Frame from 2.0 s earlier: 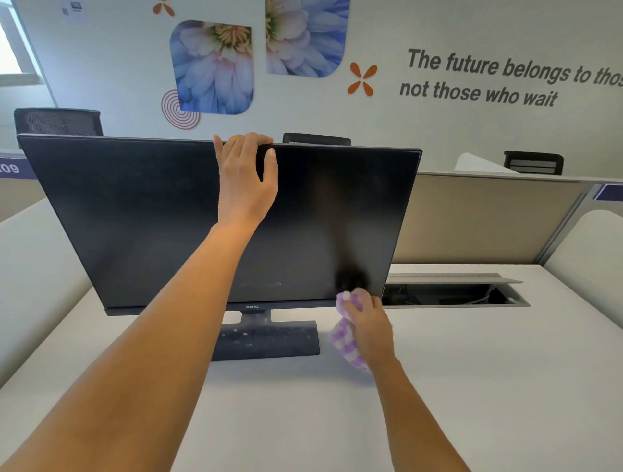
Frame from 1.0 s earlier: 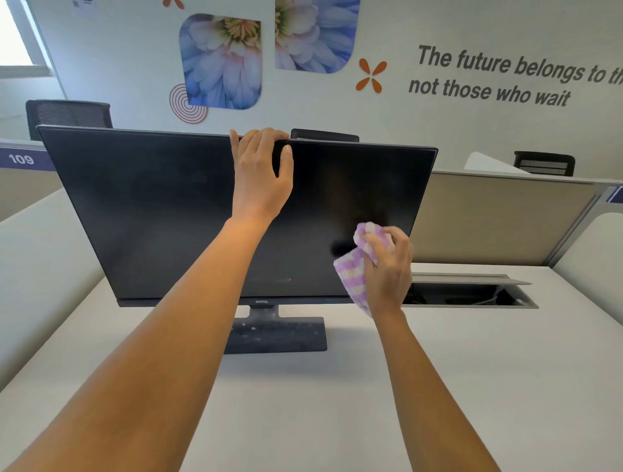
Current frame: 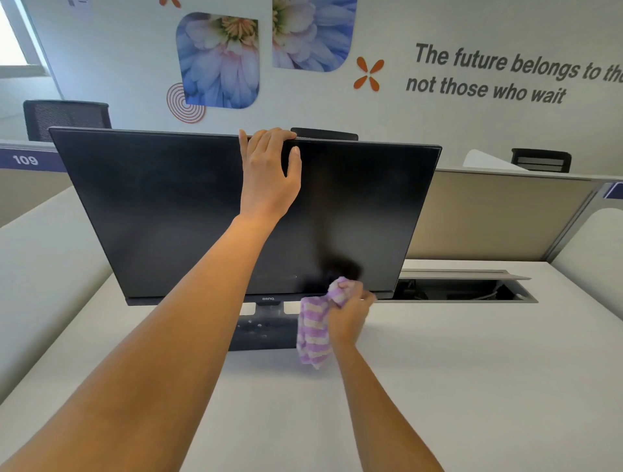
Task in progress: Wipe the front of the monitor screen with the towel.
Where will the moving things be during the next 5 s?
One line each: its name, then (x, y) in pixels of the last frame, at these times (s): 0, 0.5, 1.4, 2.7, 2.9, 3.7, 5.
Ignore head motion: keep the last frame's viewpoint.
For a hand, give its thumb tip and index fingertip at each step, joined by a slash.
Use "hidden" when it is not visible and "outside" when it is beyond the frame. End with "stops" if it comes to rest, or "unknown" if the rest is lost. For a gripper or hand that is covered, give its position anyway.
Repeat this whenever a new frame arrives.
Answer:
purple and white striped towel: (319, 321) (330, 310) (300, 279) (187, 322) (206, 321) (173, 328) (411, 326)
left hand: (290, 146)/(290, 136) (287, 148)/(291, 132) (128, 232)/(99, 214) (92, 260)/(105, 257) (94, 259)/(106, 257) (91, 260)/(106, 257) (285, 303)/(276, 286)
right hand: (337, 304)/(342, 287) (353, 291)/(370, 291) (313, 266)/(347, 278) (181, 339)/(200, 305) (209, 337)/(216, 309) (170, 333)/(180, 296) (398, 320)/(414, 297)

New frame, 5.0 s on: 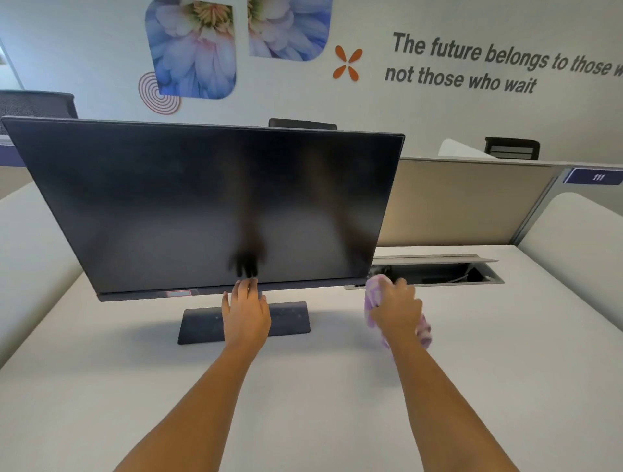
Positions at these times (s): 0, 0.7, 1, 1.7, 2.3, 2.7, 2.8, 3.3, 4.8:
purple and white striped towel: (385, 309) (357, 313) (353, 313) (376, 323) (367, 318) (357, 320) (358, 320) (353, 321) (128, 325)
left hand: (261, 292)/(253, 276) (259, 296)/(251, 279) (259, 297)/(253, 278) (263, 296)/(256, 280) (265, 297)/(257, 281) (265, 296)/(257, 280) (265, 297)/(258, 280) (263, 297)/(255, 279) (35, 286)/(95, 280)
right hand: (372, 304)/(387, 281) (359, 290)/(372, 275) (353, 289)/(366, 275) (371, 302)/(378, 280) (360, 294)/(373, 275) (349, 293)/(355, 279) (353, 292)/(355, 281) (346, 290)/(350, 277) (111, 325)/(122, 290)

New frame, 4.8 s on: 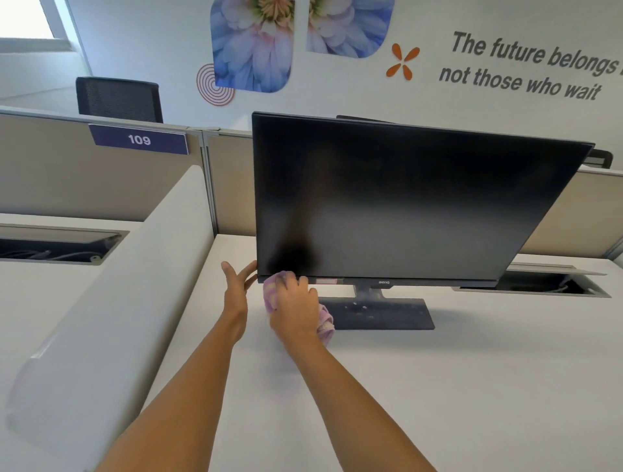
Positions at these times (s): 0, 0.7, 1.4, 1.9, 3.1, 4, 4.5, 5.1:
purple and white striped towel: (287, 307) (272, 313) (274, 261) (261, 168) (290, 187) (272, 193) (271, 242) (275, 282)
left hand: (227, 264)/(260, 263) (225, 261)/(258, 262) (264, 249)/(266, 248) (232, 120)/(234, 116) (292, 145)/(275, 143) (272, 155)/(253, 157) (269, 215)/(257, 215) (270, 254)/(257, 253)
right hand: (273, 305)/(281, 274) (255, 308)/(258, 280) (262, 276)/(274, 246) (269, 167)/(276, 134) (333, 134)/(334, 119) (331, 136)/(334, 119) (327, 137)/(333, 120) (326, 138)/(333, 121)

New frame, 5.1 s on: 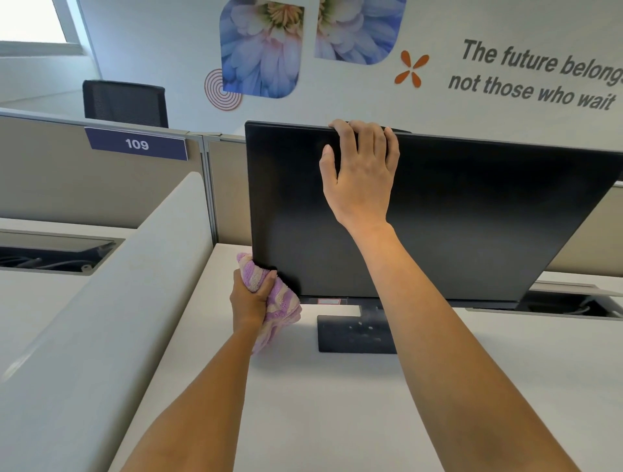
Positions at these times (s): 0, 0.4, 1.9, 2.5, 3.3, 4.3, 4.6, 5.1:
purple and white striped towel: (274, 300) (275, 264) (377, 311) (450, 363) (400, 353) (395, 338) (406, 333) (394, 335)
left hand: (271, 270)/(256, 267) (273, 228)/(258, 224) (368, 271)/(361, 260) (347, 345)/(339, 334) (334, 357)/(312, 334) stops
right hand: (335, 146)/(342, 127) (338, 147)/(346, 128) (383, 299)/(380, 277) (445, 332)/(452, 327) (385, 355)/(386, 326) (388, 349)/(383, 324) (397, 337)/(397, 316) (381, 344)/(374, 313)

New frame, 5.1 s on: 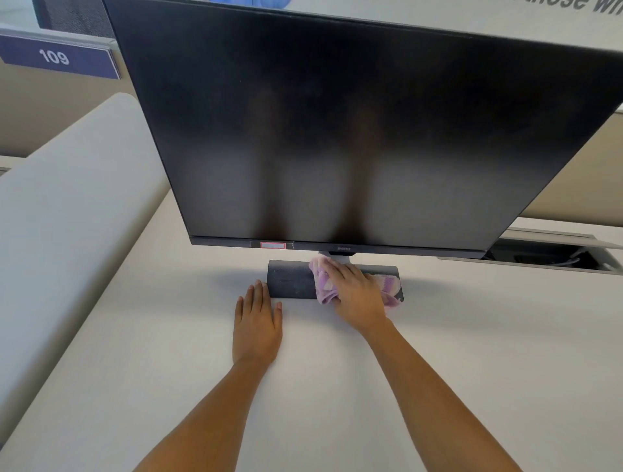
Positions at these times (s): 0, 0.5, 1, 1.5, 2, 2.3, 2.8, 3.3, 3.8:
purple and white striped towel: (346, 282) (333, 277) (312, 275) (309, 309) (305, 291) (300, 286) (300, 283) (347, 293) (415, 310)
right hand: (332, 291)/(327, 259) (318, 286)/(314, 254) (303, 282)/(296, 254) (299, 321)/(281, 300) (290, 296)/(282, 266) (279, 293)/(272, 262) (279, 292)/(274, 261) (336, 301)/(334, 261) (387, 303)/(408, 272)

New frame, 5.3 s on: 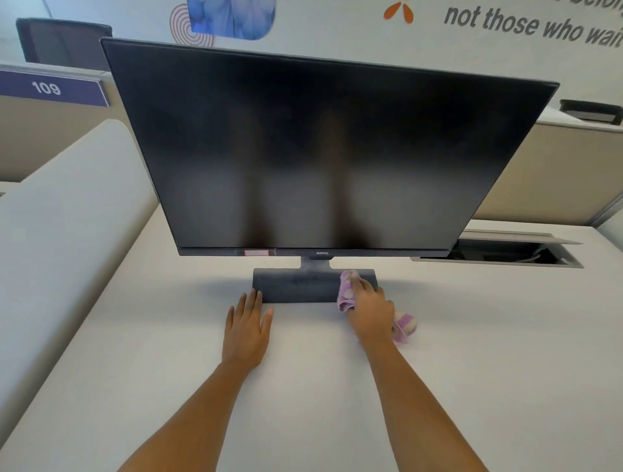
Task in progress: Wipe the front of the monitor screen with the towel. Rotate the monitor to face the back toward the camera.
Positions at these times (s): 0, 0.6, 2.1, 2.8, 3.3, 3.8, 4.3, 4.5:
purple and white striped towel: (365, 305) (512, 368) (577, 428) stops
black computer monitor: (321, 161) (321, 161) (320, 171) (364, 195) (394, 240) (347, 256) (325, 252) (325, 253)
left hand: (268, 309)/(256, 288) (307, 322)/(294, 296) (294, 72)/(242, 57) (358, 59)/(307, 59) (385, 73)/(358, 86) (412, 85)/(394, 99) (417, 97)/(385, 102) (412, 83)/(384, 67)
right hand: (350, 300)/(359, 277) (466, 343)/(477, 313) (500, 85)/(497, 71) (546, 90)/(519, 94) (561, 124)/(541, 143) (478, 145)/(450, 187) (462, 83)/(418, 60) (442, 92)/(392, 79)

